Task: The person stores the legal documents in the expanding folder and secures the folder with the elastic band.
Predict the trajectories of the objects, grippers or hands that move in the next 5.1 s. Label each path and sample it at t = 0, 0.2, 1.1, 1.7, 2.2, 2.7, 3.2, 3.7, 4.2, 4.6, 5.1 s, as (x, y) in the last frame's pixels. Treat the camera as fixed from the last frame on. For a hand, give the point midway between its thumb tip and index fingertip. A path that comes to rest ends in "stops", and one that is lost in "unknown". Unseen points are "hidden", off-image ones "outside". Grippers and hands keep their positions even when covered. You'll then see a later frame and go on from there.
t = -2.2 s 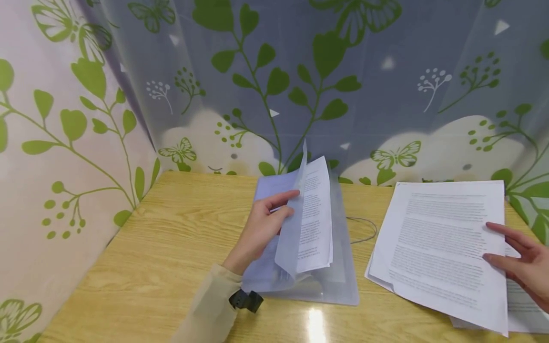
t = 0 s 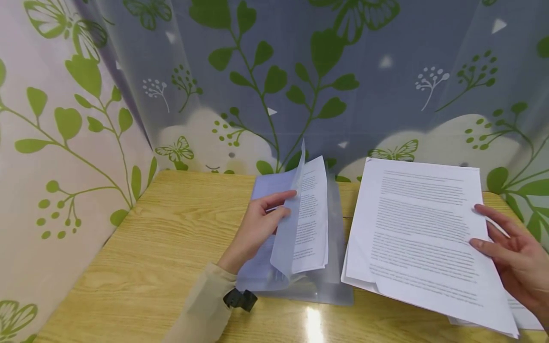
thin stack of printed documents: (424, 238) (417, 238) (397, 236) (384, 232) (372, 232) (366, 230) (358, 227) (351, 227) (346, 226) (342, 226) (338, 226)
right hand: (464, 221) (456, 220) (433, 219) (420, 215) (407, 213) (400, 208) (390, 205) (382, 203) (376, 200) (369, 199) (363, 199)

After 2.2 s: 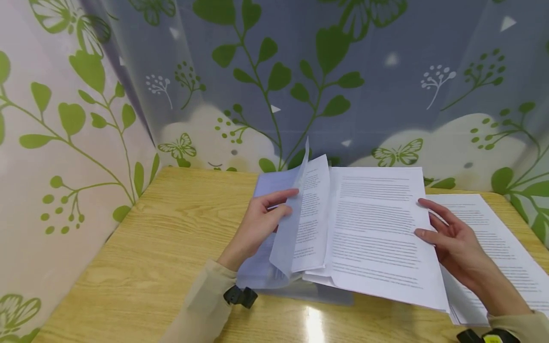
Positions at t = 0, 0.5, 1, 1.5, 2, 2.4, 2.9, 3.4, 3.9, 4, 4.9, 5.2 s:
thin stack of printed documents: (375, 232) (369, 229) (360, 227) (353, 226) (349, 225) (344, 226) (341, 225) (340, 224) (339, 227) stops
right hand: (411, 213) (404, 208) (394, 205) (386, 203) (379, 200) (372, 199) (366, 199) (367, 201) (373, 209) (372, 209) (359, 211) (355, 211)

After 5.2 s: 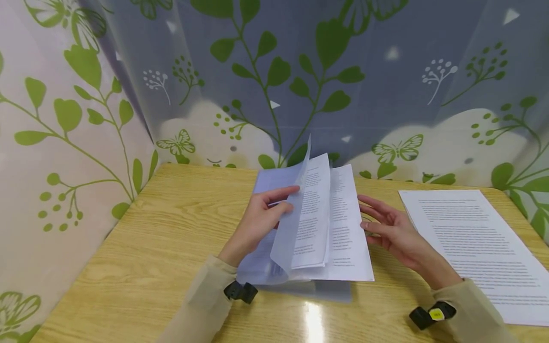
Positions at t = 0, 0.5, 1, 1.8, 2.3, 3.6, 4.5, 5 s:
thin stack of printed documents: (336, 224) (336, 225) (335, 226) (335, 227) (335, 227) (333, 228) (331, 233) (331, 234)
right hand: (355, 208) (351, 210) (347, 211) (343, 213) (339, 211) (336, 219) (331, 223) (337, 222)

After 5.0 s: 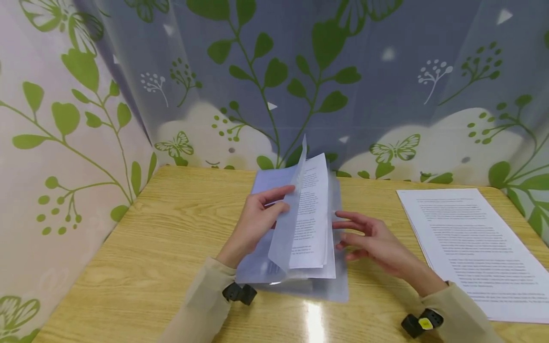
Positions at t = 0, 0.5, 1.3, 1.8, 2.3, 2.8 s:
right hand: (335, 222) (356, 222) (392, 227) (428, 228) (458, 234) (483, 234)

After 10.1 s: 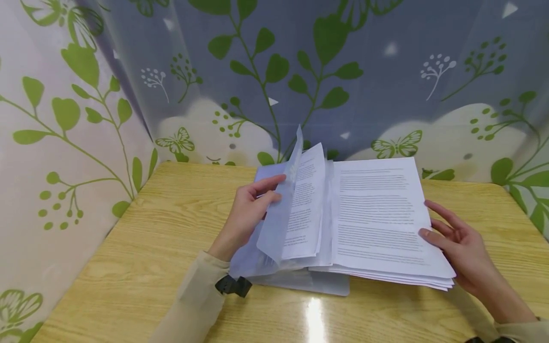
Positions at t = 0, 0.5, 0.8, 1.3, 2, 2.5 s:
thick stack of printed documents: (376, 218) (370, 216) (363, 217) (353, 216) (344, 215) (341, 218)
right hand: (416, 213) (408, 211) (403, 210) (390, 209) (375, 206) (371, 208)

